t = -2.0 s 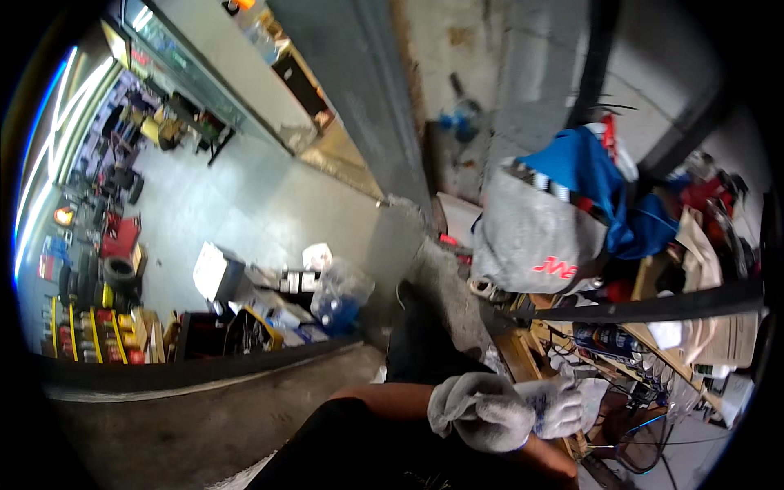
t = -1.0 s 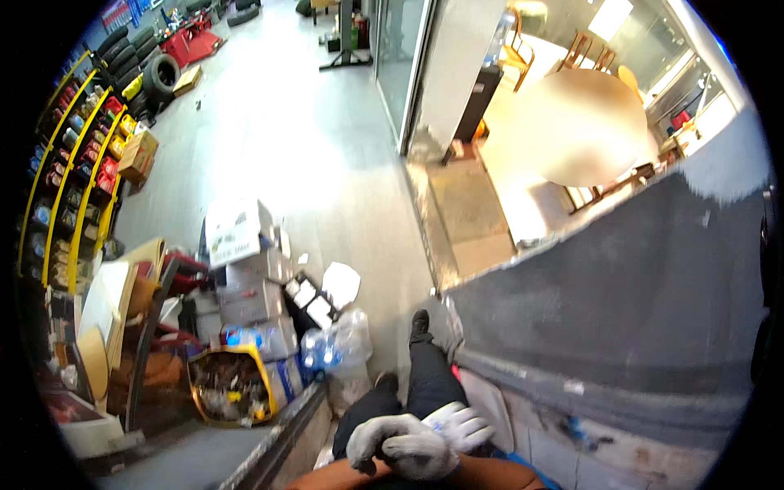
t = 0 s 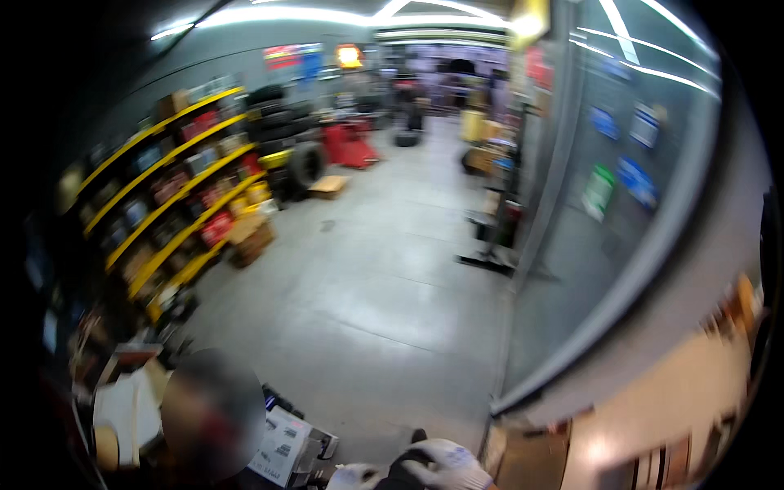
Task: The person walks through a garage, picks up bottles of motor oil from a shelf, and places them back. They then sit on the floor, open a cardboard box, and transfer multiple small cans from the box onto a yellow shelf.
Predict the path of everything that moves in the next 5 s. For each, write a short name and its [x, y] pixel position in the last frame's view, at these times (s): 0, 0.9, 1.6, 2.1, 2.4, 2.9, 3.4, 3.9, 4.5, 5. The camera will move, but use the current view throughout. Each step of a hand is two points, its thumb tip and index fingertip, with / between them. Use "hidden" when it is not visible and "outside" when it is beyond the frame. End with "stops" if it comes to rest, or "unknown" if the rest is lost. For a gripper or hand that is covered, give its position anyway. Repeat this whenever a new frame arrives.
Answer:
left hand: [380, 476]/[376, 472] [491, 175]/[490, 170] [386, 232]/[383, 240] [413, 144]/[410, 149] [403, 171]/[401, 177] [412, 151]/[410, 156] [422, 123]/[419, 127] [440, 153]/[443, 156] [415, 157]/[416, 159] [383, 160]/[385, 162]
right hand: [409, 464]/[412, 449] [447, 197]/[446, 201] [425, 142]/[426, 145] [433, 126]/[433, 128] [437, 115]/[436, 117] [434, 108]/[434, 111] [440, 106]/[439, 108] [423, 107]/[423, 109] [394, 113]/[394, 117] [357, 118]/[357, 122]

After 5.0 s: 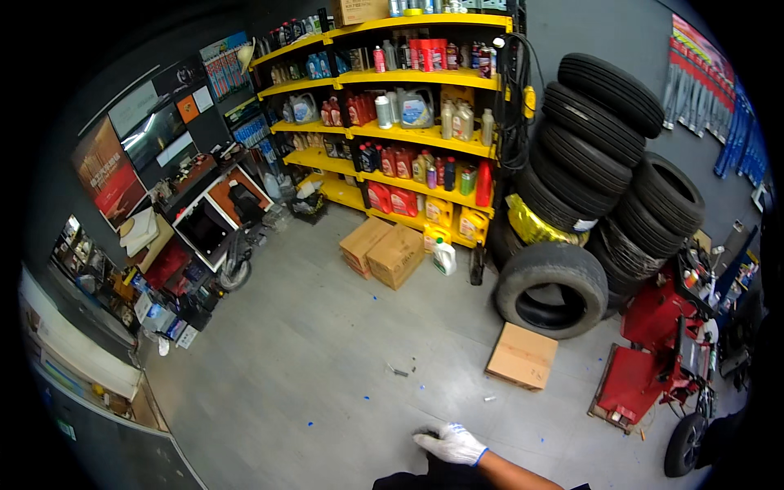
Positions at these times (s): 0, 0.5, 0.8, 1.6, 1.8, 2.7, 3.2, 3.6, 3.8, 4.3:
gold motor oil bottle: [447, 120] [447, 120] [447, 120] [447, 120] [445, 120] [324, 165] [271, 172] [261, 156] [256, 149] [256, 121]
gold motor oil bottle: [463, 122] [463, 122] [463, 122] [459, 122] [461, 123] [380, 177] [301, 198] [284, 175] [283, 162] [282, 144]
left hand: [348, 480]/[354, 482] [349, 393]/[351, 398] [333, 327]/[336, 332] [425, 148]/[419, 149] [447, 129]/[436, 125] [312, 169]/[333, 169] [263, 169]/[281, 174] [252, 155]/[268, 160] [247, 154]/[264, 151] [249, 124]/[256, 123]
right hand: [416, 438]/[417, 434] [385, 304]/[390, 311] [391, 246]/[395, 254] [455, 118]/[469, 117] [455, 118]/[468, 120] [388, 155]/[373, 163] [294, 182]/[289, 194] [284, 162]/[277, 171] [286, 146]/[276, 156] [288, 128]/[281, 137]

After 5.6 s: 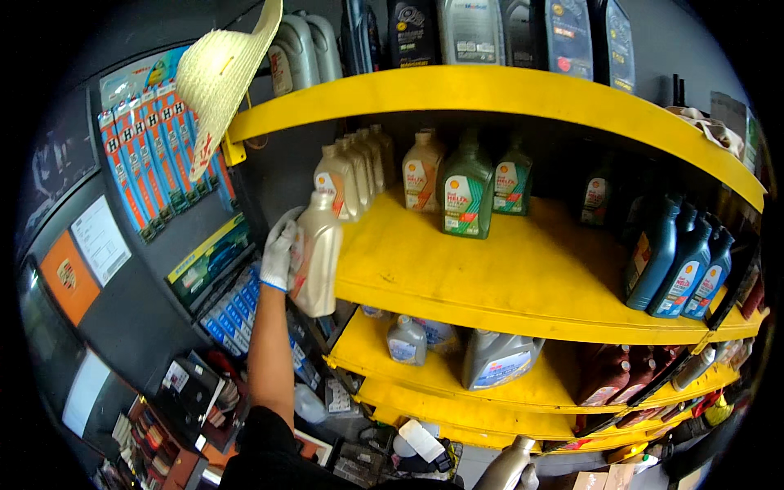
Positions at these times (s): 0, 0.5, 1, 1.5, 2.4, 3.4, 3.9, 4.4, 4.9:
gold motor oil bottle: [316, 256] [327, 205] [327, 204] [342, 197] [331, 190] stops
gold motor oil bottle: [505, 467] [488, 467] [493, 469] [480, 475] [488, 481] [388, 211] [407, 195] [394, 195] [394, 195]
left hand: [291, 218]/[301, 209] [295, 184]/[298, 174] [347, 211]/[280, 205] [372, 214]/[304, 194] [435, 214]/[398, 190] [393, 221]/[389, 203] [399, 223]/[392, 211] [384, 218]/[378, 203] [399, 390]/[393, 373]
right hand: [534, 458]/[512, 442] [520, 469]/[493, 450] [523, 472]/[502, 448] [511, 470]/[488, 452] [525, 472]/[531, 441] [554, 306]/[576, 284] [528, 314]/[553, 293] [510, 318]/[532, 302] outside

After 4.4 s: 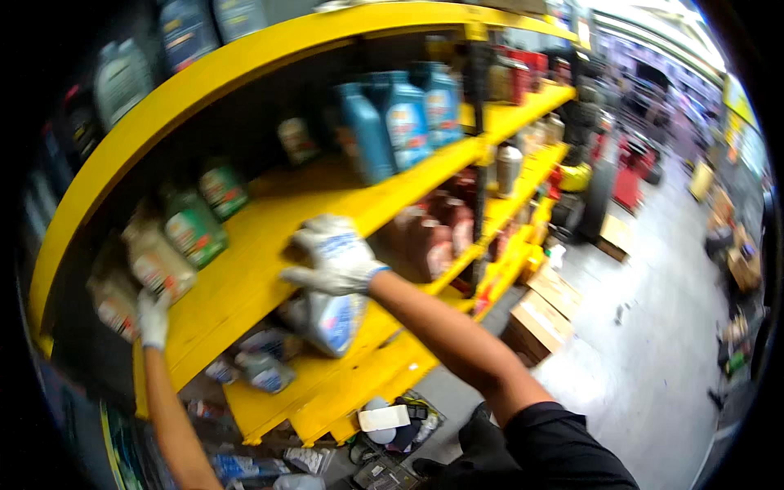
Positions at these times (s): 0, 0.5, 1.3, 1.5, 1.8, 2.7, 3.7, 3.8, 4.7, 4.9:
gold motor oil bottle: hidden [562, 138] [562, 138] [562, 138] [562, 138] [593, 168] [632, 272] [636, 286] [560, 328] [371, 279]
gold motor oil bottle: hidden [548, 141] [548, 141] [548, 141] [548, 141] [551, 142] [579, 269] [567, 281] [157, 277] [162, 268]
left hand: [171, 287]/[161, 278] [302, 402]/[283, 395] [529, 306]/[522, 309] [557, 282]/[550, 285] [557, 253]/[551, 254] [548, 146]/[539, 132] [583, 276]/[563, 261] [568, 291]/[546, 274] [160, 256]/[139, 228] [162, 249]/[142, 231]
right hand: [295, 274]/[306, 249] [497, 400]/[491, 391] [600, 267]/[597, 269] [606, 224]/[605, 224] [583, 156]/[585, 147] [594, 170]/[596, 161] [651, 275]/[655, 263] [645, 289]/[650, 277] [568, 316]/[568, 279] [397, 263]/[399, 194]

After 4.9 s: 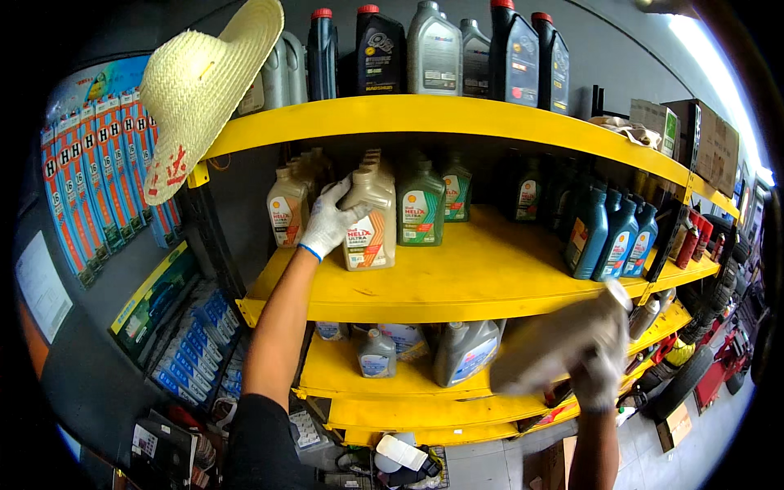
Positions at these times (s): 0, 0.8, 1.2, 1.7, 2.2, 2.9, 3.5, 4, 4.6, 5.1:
gold motor oil bottle: [557, 342] [368, 236] [338, 236] [350, 239] stops
gold motor oil bottle: [665, 294] [665, 294] [665, 294] [665, 294] [665, 294] [665, 294] [667, 307] [688, 375] outside outside
gold motor oil bottle: hidden hidden hidden hidden hidden hidden hidden [657, 307] [663, 449] outside
left hand: [368, 206]/[351, 177] [334, 207]/[359, 206] [315, 215]/[334, 212] [475, 482]/[474, 475] [561, 446]/[555, 443] [670, 314]/[659, 301] [666, 313]/[657, 299] [689, 381]/[673, 376] outside outside
right hand: [594, 340]/[603, 294] [362, 259]/[395, 222] [358, 273]/[399, 236] [519, 485]/[534, 474] [621, 465]/[624, 466] [673, 388]/[671, 390] [667, 295]/[667, 287] [664, 303]/[661, 297] [665, 437]/[653, 438] outside

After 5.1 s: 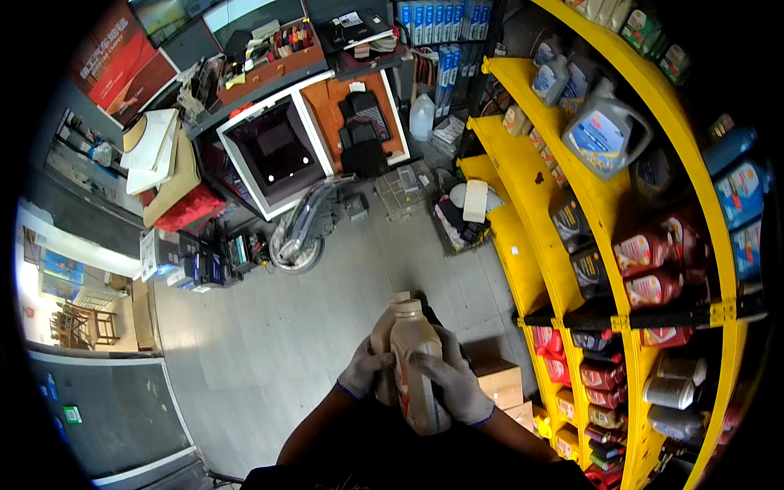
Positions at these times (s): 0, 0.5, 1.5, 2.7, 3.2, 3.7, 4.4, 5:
gold motor oil bottle: [390, 343] [417, 200] outside outside outside outside stops
gold motor oil bottle: [419, 370] [444, 226] [510, 180] [550, 142] [555, 140] [550, 98] outside outside
left hand: [393, 354]/[400, 326] [409, 213]/[421, 214] outside outside outside [513, 67]/[550, 101] outside outside
right hand: [422, 356]/[428, 330] [423, 216]/[480, 209] [522, 193]/[510, 176] [546, 138]/[549, 148] [548, 133]/[564, 154] [564, 95]/[574, 99] [638, 60]/[657, 61] [639, 64]/[652, 72]

